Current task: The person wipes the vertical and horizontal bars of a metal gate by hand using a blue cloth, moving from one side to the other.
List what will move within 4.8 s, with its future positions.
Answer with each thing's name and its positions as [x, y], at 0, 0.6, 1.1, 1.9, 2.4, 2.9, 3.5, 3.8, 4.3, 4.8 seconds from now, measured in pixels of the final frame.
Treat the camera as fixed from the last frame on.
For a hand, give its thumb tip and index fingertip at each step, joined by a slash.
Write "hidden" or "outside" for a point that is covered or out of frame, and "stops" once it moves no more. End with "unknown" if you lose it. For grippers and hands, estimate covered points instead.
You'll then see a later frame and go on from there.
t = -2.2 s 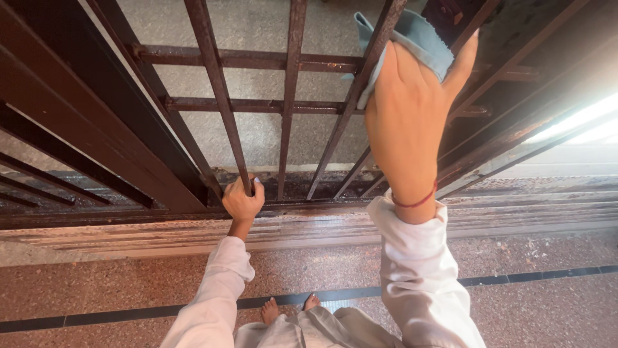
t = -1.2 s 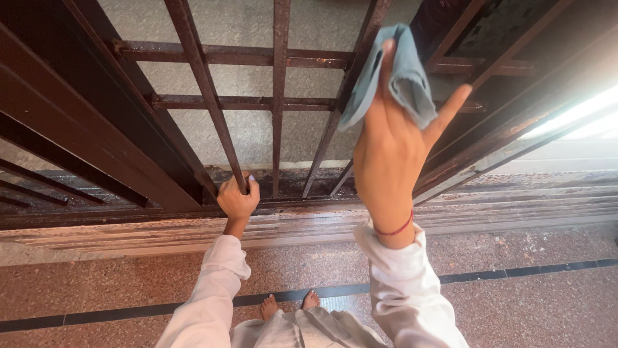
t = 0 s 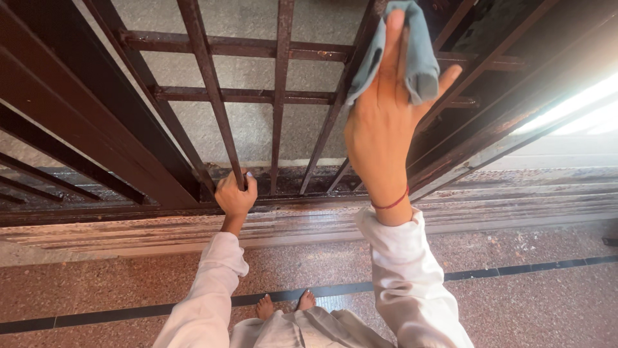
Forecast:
blue cloth: [400, 50] [392, 42] [387, 84] [325, 72] [325, 69] [325, 72] [325, 71] [327, 45] [332, 33] [330, 56]
right hand: [378, 86]/[385, 28] [381, 71]/[368, 38] [358, 113]/[367, 69] [305, 101]/[308, 51] [294, 107]/[303, 53] [295, 110]/[300, 59] [299, 113]/[301, 53] [313, 86]/[306, 25] [314, 62]/[307, 29] [318, 86]/[312, 36]

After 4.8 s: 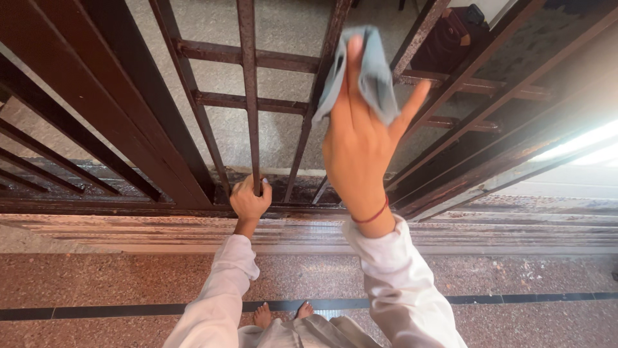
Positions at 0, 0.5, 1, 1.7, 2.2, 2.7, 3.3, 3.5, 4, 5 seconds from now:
blue cloth: [362, 72] [360, 91] [359, 94] [363, 72] [365, 54] [350, 106] [289, 68] [289, 83] [292, 89] [304, 45]
right hand: [347, 98]/[348, 52] [320, 119]/[339, 76] [316, 121]/[334, 76] [336, 103]/[340, 49] [346, 79]/[339, 45] [318, 109]/[338, 77] [279, 94]/[273, 48] [271, 111]/[270, 61] [272, 115]/[270, 69] [284, 73]/[276, 39]

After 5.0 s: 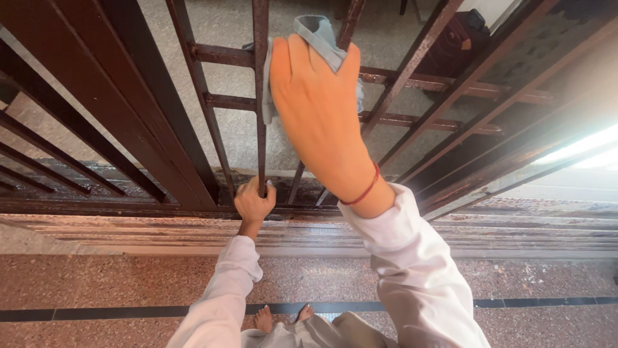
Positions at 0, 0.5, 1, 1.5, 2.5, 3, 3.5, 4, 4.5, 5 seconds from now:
blue cloth: [314, 48] [301, 56] [298, 86] [236, 56] [236, 40] [222, 64] [223, 57] [229, 33] [236, 84] [500, 150]
right hand: [294, 75]/[286, 42] [289, 69]/[283, 31] [284, 95]/[278, 68] [226, 89]/[217, 37] [224, 64]/[215, 41] [205, 96]/[202, 48] [205, 90]/[204, 35] [225, 56]/[214, 25] [256, 110]/[234, 71] [471, 151]/[488, 143]

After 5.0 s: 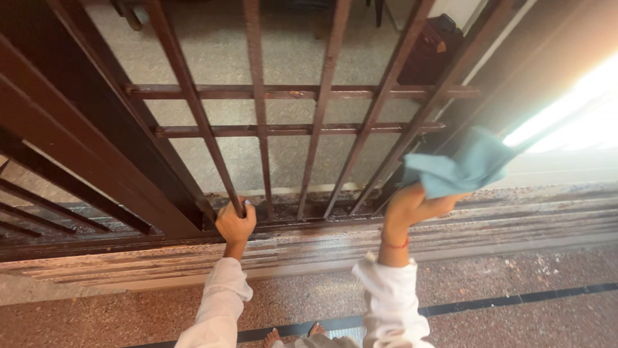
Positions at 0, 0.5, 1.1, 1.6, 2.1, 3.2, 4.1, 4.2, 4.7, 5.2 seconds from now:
blue cloth: [458, 164] [454, 132] [452, 118] [440, 116] stops
right hand: [430, 167]/[446, 158] [456, 135]/[467, 122] [460, 127]/[492, 98] [450, 104]/[467, 86] [451, 103]/[456, 91] [454, 102]/[457, 85] [453, 102]/[456, 82] [453, 101]/[456, 82] [453, 104]/[451, 90] [453, 100]/[454, 84]

